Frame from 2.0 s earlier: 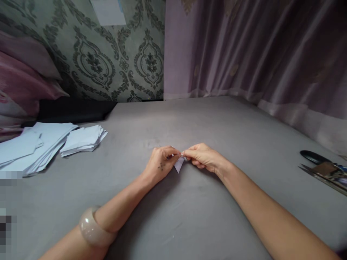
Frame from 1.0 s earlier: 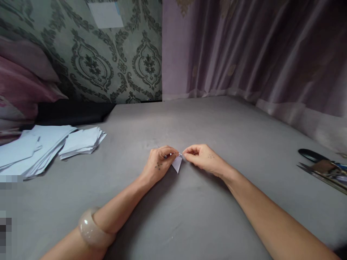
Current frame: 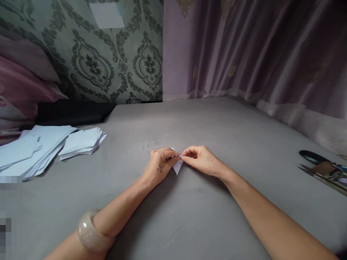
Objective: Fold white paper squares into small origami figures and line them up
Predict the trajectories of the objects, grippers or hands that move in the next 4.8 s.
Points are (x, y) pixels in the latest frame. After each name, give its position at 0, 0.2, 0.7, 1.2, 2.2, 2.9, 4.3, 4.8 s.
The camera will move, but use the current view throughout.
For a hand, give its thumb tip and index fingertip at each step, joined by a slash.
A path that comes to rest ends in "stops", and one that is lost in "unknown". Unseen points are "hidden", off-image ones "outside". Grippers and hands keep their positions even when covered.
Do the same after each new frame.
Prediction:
white origami figure: (178, 163) (178, 163) (178, 163) (177, 163) (177, 162) (177, 156) stops
left hand: (180, 158)/(183, 160) (180, 157)/(184, 160) (180, 158)/(182, 159) (180, 157)/(182, 159) (180, 156)/(182, 160) (173, 156)/(172, 159) (175, 156)/(176, 156) (175, 156)/(177, 156)
right hand: (182, 158)/(181, 160) (182, 158)/(181, 160) (184, 156)/(183, 161) (183, 157)/(183, 160) (185, 157)/(184, 160) (190, 152)/(183, 153) (182, 157)/(180, 157) (185, 155)/(180, 156)

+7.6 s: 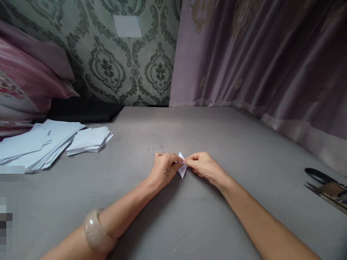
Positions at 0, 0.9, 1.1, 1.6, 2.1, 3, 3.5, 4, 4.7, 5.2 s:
white origami figure: (182, 166) (183, 166) (182, 165) (181, 165) (182, 165) (181, 156) (179, 154) stops
left hand: (181, 163)/(185, 164) (182, 162)/(186, 166) (181, 161)/(184, 164) (183, 161)/(184, 163) (181, 161)/(181, 164) (172, 158)/(174, 159) (171, 149)/(170, 152) (179, 143)/(173, 154) (181, 148)/(177, 153) (182, 146)/(179, 151)
right hand: (183, 162)/(185, 166) (190, 164)/(194, 167) (192, 161)/(189, 160) (187, 161)/(185, 163) (187, 160)/(184, 164) (189, 159)/(186, 158) (183, 156)/(184, 154) (184, 155)/(184, 156) stops

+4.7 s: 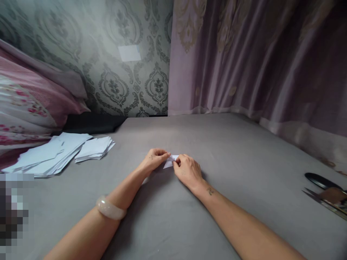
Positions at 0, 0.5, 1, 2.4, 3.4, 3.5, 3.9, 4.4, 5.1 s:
white origami figure: (171, 161) (172, 159) (172, 159) (174, 158) (178, 156) (179, 155) (175, 163) stops
left hand: (172, 154)/(170, 158) (174, 151)/(172, 157) (170, 157)/(170, 156) (171, 159)/(176, 160) stops

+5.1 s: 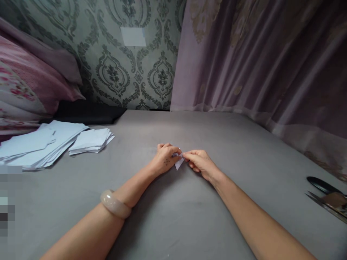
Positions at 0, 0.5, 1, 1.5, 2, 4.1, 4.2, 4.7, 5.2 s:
white origami figure: (179, 160) (179, 160) (179, 160) (181, 156) (180, 156) hidden (210, 124) stops
left hand: (180, 156)/(181, 156) (181, 155)/(183, 156) (181, 154)/(183, 156) (180, 154)/(183, 154) (177, 156)/(177, 157) (167, 151)/(173, 153) (167, 151)/(173, 153) (166, 149)/(170, 150) (171, 159)/(170, 154)
right hand: (183, 155)/(184, 159) (184, 156)/(183, 157) (186, 156)/(184, 158) (188, 160)/(182, 161) (185, 156)/(182, 158) unknown

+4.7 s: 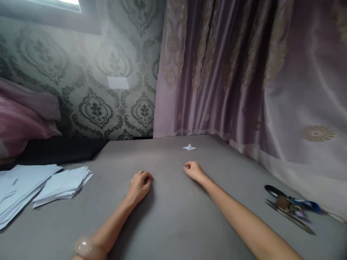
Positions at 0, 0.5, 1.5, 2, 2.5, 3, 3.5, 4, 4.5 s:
white paper square: (63, 182) (63, 182) (63, 182) (63, 182) (63, 182) (63, 182) (63, 182) (63, 182) (71, 177)
left hand: (147, 180)/(152, 180) (152, 190)/(152, 185) (89, 183)/(89, 171) (63, 190)/(59, 175) (78, 177)/(70, 172) (84, 176)/(68, 174) (81, 171)/(68, 172) (91, 168)/(73, 170) (88, 166)/(68, 170)
right hand: (185, 168)/(184, 167) (173, 196)/(169, 190) (168, 185)/(168, 189) stops

